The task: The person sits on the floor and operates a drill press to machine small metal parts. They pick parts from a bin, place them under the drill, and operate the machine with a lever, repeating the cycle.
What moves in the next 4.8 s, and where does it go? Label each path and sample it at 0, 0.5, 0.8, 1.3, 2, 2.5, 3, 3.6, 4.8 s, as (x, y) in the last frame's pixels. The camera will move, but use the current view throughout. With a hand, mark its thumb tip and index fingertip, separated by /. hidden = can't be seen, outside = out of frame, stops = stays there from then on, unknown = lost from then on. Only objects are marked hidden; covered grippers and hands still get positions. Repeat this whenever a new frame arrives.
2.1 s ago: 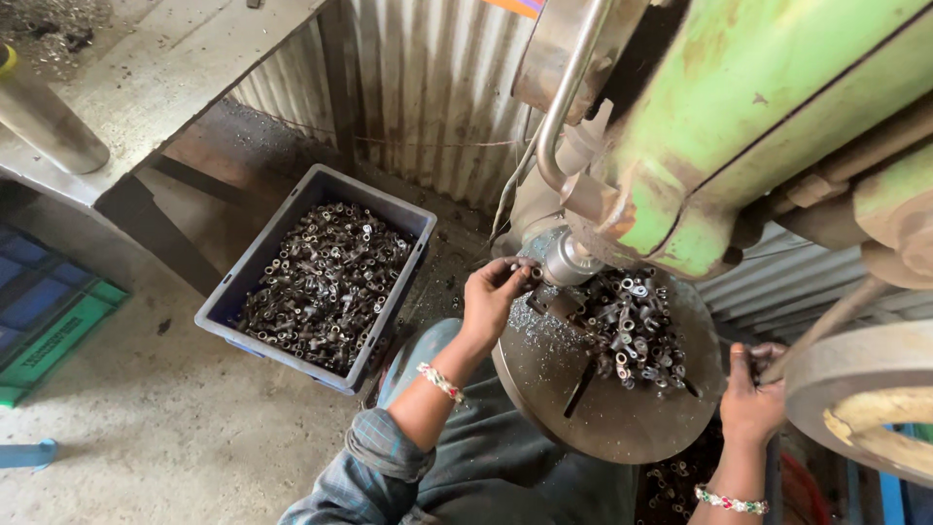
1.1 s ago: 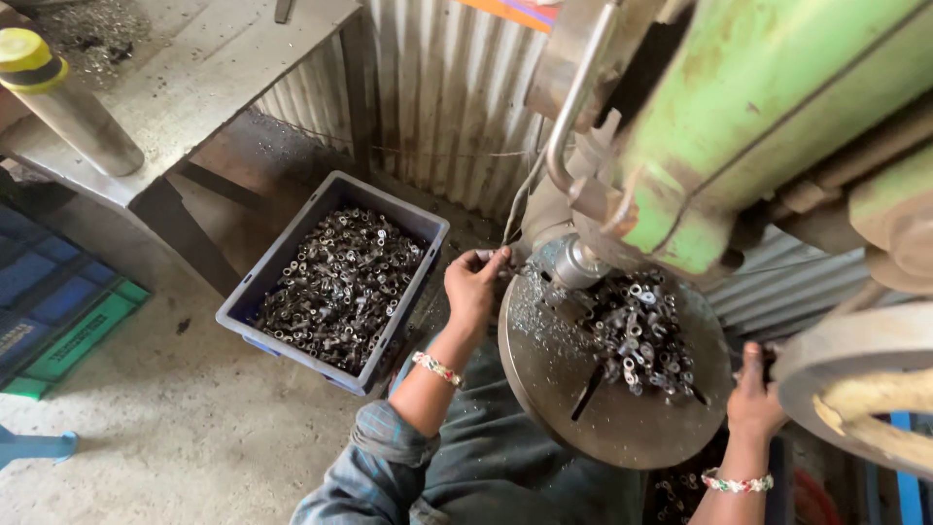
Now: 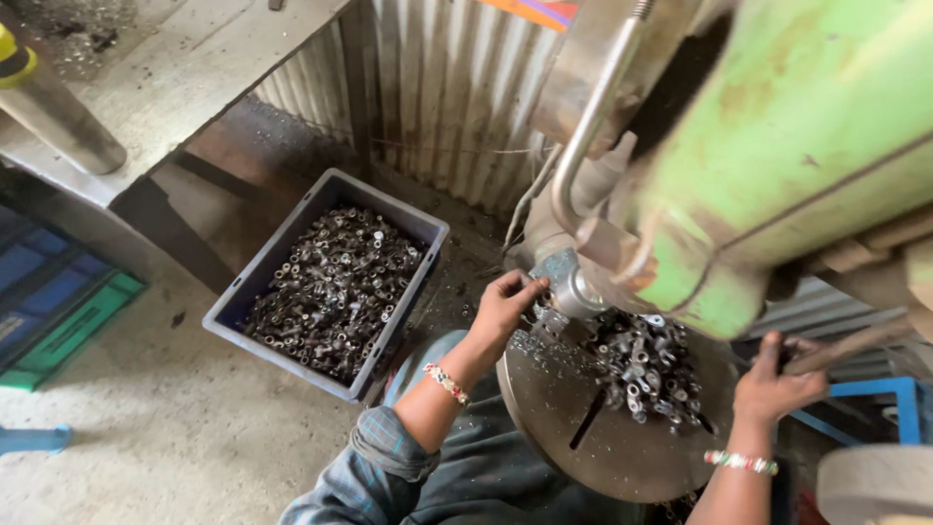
drill press feed lever: (851, 344) (818, 358) (800, 365) hidden hidden (811, 359) (860, 343) (877, 324) hidden
small metal eye fitting: (538, 296) (552, 283) (538, 280) hidden hidden hidden hidden hidden hidden
small metal eye fitting: hidden hidden hidden hidden hidden (548, 347) (545, 288) (554, 296) (523, 273)
left hand: (545, 282)/(538, 297) (559, 267)/(555, 281) (531, 263)/(525, 281) (401, 287)/(413, 293) (639, 406)/(643, 392) (559, 354)/(560, 345) (539, 290)/(540, 278) (550, 288)/(554, 287) (529, 257)/(517, 274)
right hand: (775, 323)/(789, 342) (789, 256)/(791, 277) (767, 339)/(771, 360) (733, 341)/(777, 344) (740, 329)/(777, 331) (762, 343)/(777, 352) (767, 348)/(776, 368) (809, 287)/(812, 301) (750, 360)/(764, 367)

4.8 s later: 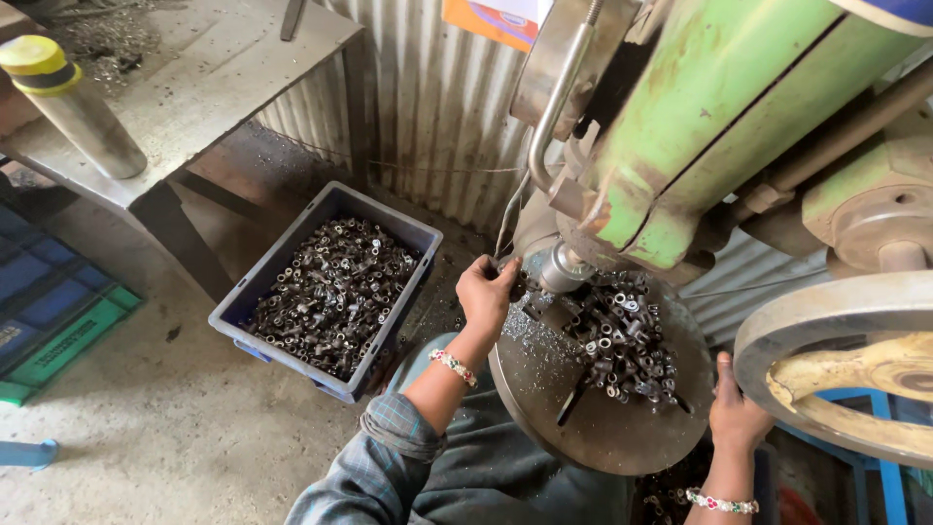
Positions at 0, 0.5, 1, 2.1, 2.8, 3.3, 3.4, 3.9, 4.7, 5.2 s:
drill press feed lever: hidden (812, 317) hidden hidden (757, 372) (820, 342) (820, 346) (828, 340) (840, 316) (829, 318)
small metal eye fitting: (512, 276) (532, 292) (533, 287) hidden hidden hidden hidden hidden hidden hidden
small metal eye fitting: hidden hidden hidden hidden (487, 302) (527, 284) (525, 286) (535, 297) (504, 275) (518, 284)
left hand: (517, 261)/(506, 277) (537, 278)/(535, 295) (525, 265)/(527, 279) (626, 435)/(639, 402) (493, 305)/(495, 291) (522, 281)/(530, 276) (518, 282)/(528, 278) (529, 291)/(534, 287) (501, 260)/(496, 274) (525, 269)/(517, 283)
right hand: (725, 354)/(738, 361) (754, 294)/(759, 312) (754, 286)/(770, 291) (685, 337)/(717, 331) (728, 342)/(746, 352) (737, 357)/(748, 370) (738, 359)/(749, 372) (759, 320)/(763, 334) (738, 356)/(747, 363) (731, 356)/(740, 365)

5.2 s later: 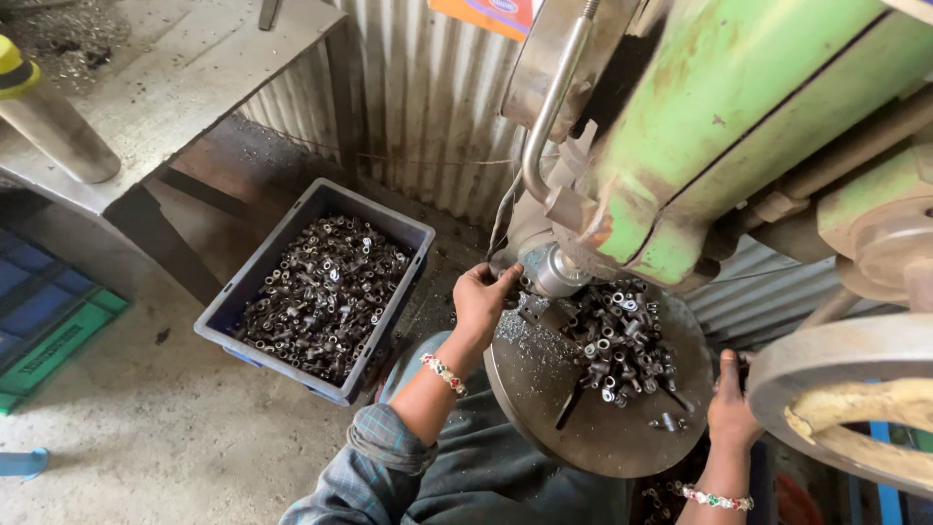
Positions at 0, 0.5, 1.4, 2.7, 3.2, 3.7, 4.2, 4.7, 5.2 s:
drill press feed lever: (828, 309) hidden hidden hidden (739, 295) (712, 333) (719, 347) (722, 328) (725, 308)
small metal eye fitting: (513, 281) (529, 291) hidden hidden hidden hidden hidden hidden hidden
small metal eye fitting: hidden hidden hidden (503, 350) (465, 276) hidden hidden hidden (433, 255)
left hand: (520, 266)/(512, 280) (536, 278)/(533, 293) (424, 280)/(432, 284) (505, 351)/(508, 339) (451, 286)/(452, 275) (450, 287)/(455, 278) (458, 285)/(452, 262) (464, 282)/(466, 267) (444, 256)/(445, 266)
right hand: (729, 349)/(738, 358) (760, 261)/(760, 277) (716, 379)/(754, 359) unknown

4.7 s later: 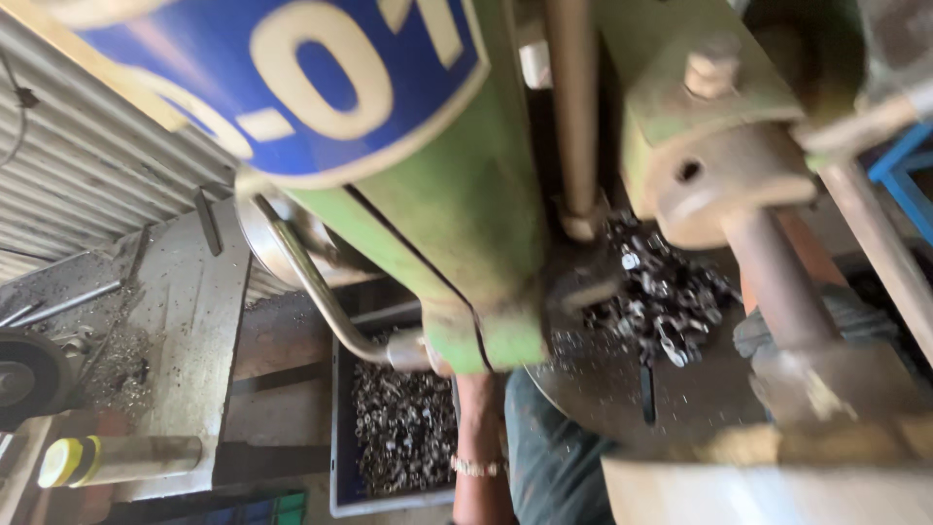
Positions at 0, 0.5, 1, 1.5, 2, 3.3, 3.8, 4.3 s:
drill press feed lever: (760, 182) (747, 162) (736, 186) (742, 181) (748, 175) hidden (855, 112) (868, 67)
small metal eye fitting: hidden hidden hidden hidden hidden (570, 338) (539, 291) (567, 278)
left hand: (496, 322)/(490, 306) (462, 318)/(470, 324) (479, 312)/(485, 309) (499, 301)/(503, 293) (469, 304)/(480, 307) (580, 329)/(576, 323) (541, 293)/(536, 285) (560, 281)/(562, 271)
right hand: (714, 145)/(743, 144) (758, 246)/(770, 243) (733, 251)/(750, 241) (699, 170)/(723, 156) (722, 180)/(739, 164) (767, 197)/(794, 150) (779, 175)/(799, 185) (769, 90)/(775, 84)

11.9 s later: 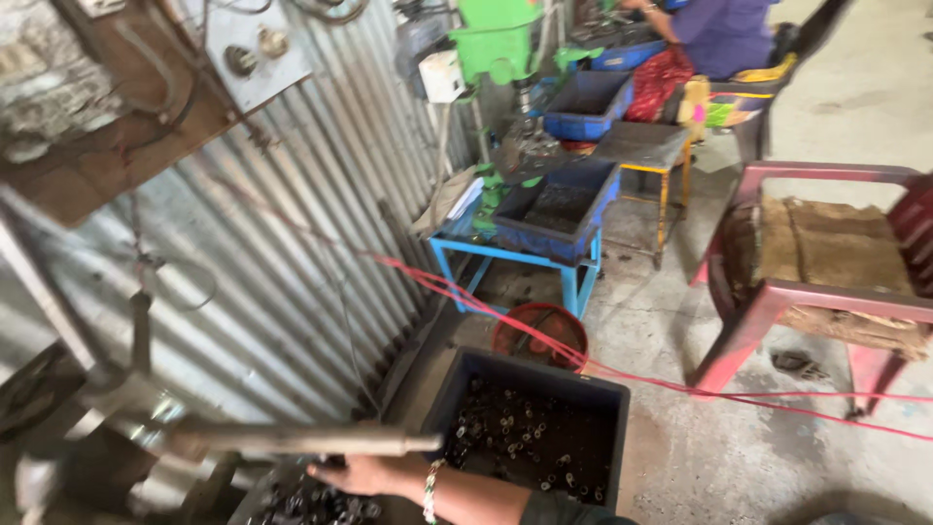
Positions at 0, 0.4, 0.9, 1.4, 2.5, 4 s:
drill press feed lever: hidden hidden (354, 316) (377, 323) (358, 301) (369, 310)
right hand: (297, 469)/(308, 445) (366, 434)/(365, 421) (375, 382)/(380, 362) (386, 375)/(398, 363) (328, 351)/(338, 342) (354, 356)/(369, 347)

